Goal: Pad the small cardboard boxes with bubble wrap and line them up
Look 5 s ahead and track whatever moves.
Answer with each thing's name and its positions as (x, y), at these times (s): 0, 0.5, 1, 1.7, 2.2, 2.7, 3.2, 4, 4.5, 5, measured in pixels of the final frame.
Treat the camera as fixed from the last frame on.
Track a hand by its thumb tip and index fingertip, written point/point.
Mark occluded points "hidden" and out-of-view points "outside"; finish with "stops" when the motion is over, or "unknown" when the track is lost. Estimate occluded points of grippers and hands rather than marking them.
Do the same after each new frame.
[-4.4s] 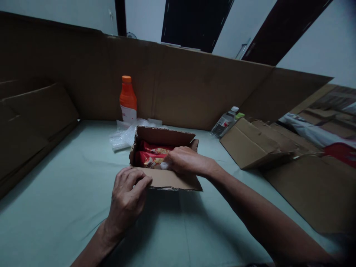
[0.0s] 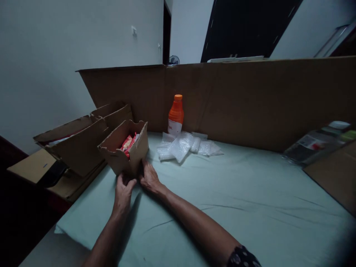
small cardboard box with red snack packets: (126, 149) (132, 133) stops
bubble wrap sheet: (181, 147) (181, 147) (181, 147) (181, 147) (181, 147) (181, 147) (181, 147) (184, 147) (195, 156) (216, 199)
left hand: (135, 178)/(130, 168) (139, 154)/(134, 149) (139, 152)/(133, 148) (138, 155)/(131, 150) (158, 186)/(154, 176) (187, 213)/(185, 203) (193, 207)/(192, 202) (187, 161)/(183, 158) (196, 176)/(199, 175) (221, 240)/(227, 247)
right hand: (141, 176)/(141, 159) (141, 164)/(142, 152) (140, 162)/(139, 151) (140, 163)/(139, 157) (154, 207)/(152, 193) (179, 241)/(179, 231) (180, 230)/(178, 218) (185, 216)/(182, 212) (208, 202)/(202, 198) (234, 184)/(227, 178)

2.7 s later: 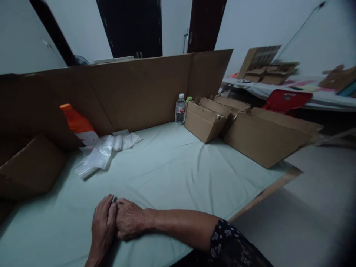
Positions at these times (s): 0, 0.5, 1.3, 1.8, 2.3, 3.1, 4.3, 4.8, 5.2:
small cardboard box with white carton: (205, 122) (205, 122) (205, 122) (205, 122) (205, 122) (205, 122) (196, 158) (192, 162) (186, 160)
bubble wrap sheet: (101, 154) (101, 154) (104, 148) (111, 152) (136, 176) (140, 184) (136, 181) stops
left hand: (113, 205)/(115, 198) (117, 196)/(120, 192) (109, 160)/(105, 159) (113, 169)/(117, 167) (139, 204)/(145, 205) (125, 199)/(126, 193) (136, 202)/(134, 198) stops
right hand: (114, 233)/(115, 224) (115, 223)/(113, 214) (116, 208)/(113, 207) (125, 184)/(120, 184) (139, 158)/(140, 155) (160, 193)/(160, 185) (243, 176)/(234, 175) (219, 181)/(219, 170) (210, 181)/(208, 176)

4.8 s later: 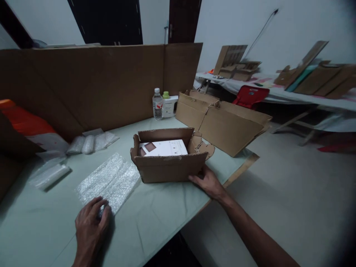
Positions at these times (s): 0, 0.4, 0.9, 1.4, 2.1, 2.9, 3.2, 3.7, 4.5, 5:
small cardboard box with white carton: (170, 156) (161, 156) stops
bubble wrap sheet: (109, 183) (109, 183) (103, 196) (106, 208) (101, 206) (94, 214) (99, 229) (105, 224) (83, 237) (89, 224)
left hand: (107, 206)/(107, 202) (106, 206)/(107, 202) (89, 228)/(94, 219) (76, 242)/(88, 227) (80, 232)/(83, 216) (58, 263)/(68, 254) (60, 251)/(68, 246) (73, 240)/(74, 224) outside/(57, 249) outside/(46, 250)
right hand: (190, 173)/(191, 162) (183, 173)/(182, 169) (133, 209)/(126, 204) (112, 222)/(104, 209) (125, 206)/(115, 196) (120, 226)/(113, 217) (121, 206)/(118, 204) (126, 200)/(124, 197) (87, 258)/(73, 237) (95, 249)/(89, 246)

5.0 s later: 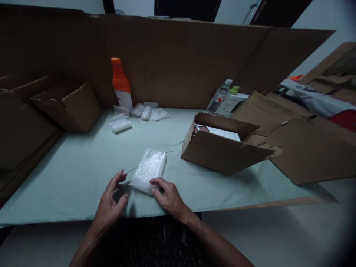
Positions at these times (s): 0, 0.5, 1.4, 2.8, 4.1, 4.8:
bubble wrap sheet: (149, 171) (149, 173) (148, 175) (146, 188) (249, 133) (249, 134)
left hand: (129, 191)/(123, 172) (137, 181)/(136, 171) (140, 189)/(144, 183) (144, 185)/(138, 175) (155, 170)/(151, 167) (154, 172)/(152, 168)
right hand: (152, 189)/(148, 185) (159, 193)/(153, 186) (158, 190)/(154, 183) (156, 190)/(152, 188) (259, 133)/(255, 130) (256, 127)/(254, 134)

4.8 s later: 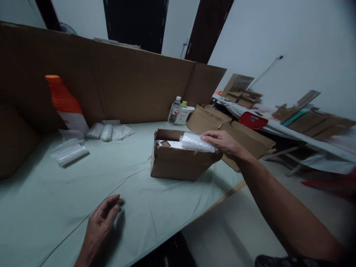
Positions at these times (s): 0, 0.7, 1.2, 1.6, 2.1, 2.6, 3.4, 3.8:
bubble wrap sheet: (197, 142) (201, 148) (204, 152) (201, 150) (198, 152) (202, 159) (207, 154) (204, 152)
left hand: (120, 203)/(118, 197) (120, 202)/(118, 196) (121, 202)/(118, 197) (122, 202)/(119, 198) (120, 202)/(118, 198) (124, 201)/(122, 197) (163, 163)/(172, 150) (164, 163)/(174, 150)
right hand: (200, 137)/(201, 141) (203, 142)/(203, 146) (206, 147)/(204, 149) (204, 145)/(202, 147) (200, 148)/(199, 151) (203, 154)/(200, 156) (212, 149)/(208, 149) (200, 147)/(196, 148)

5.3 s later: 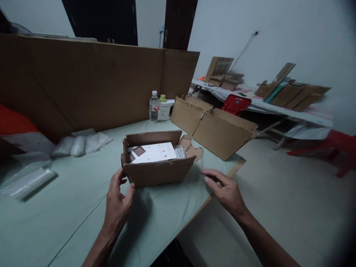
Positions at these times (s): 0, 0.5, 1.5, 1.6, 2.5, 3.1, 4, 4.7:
small cardboard box with white carton: (159, 159) (164, 161) (125, 184) (121, 186) (59, 218) outside outside outside
bubble wrap sheet: (180, 152) (185, 155) (143, 170) (139, 172) (87, 189) outside outside outside
left hand: (133, 181)/(126, 167) (138, 186)/(135, 171) (79, 253)/(74, 227) (74, 257)/(69, 232) outside outside unknown
right hand: (205, 174)/(201, 171) (179, 177)/(178, 172) (148, 191)/(149, 183) (145, 193)/(146, 186) (104, 215)/(104, 209) outside outside outside

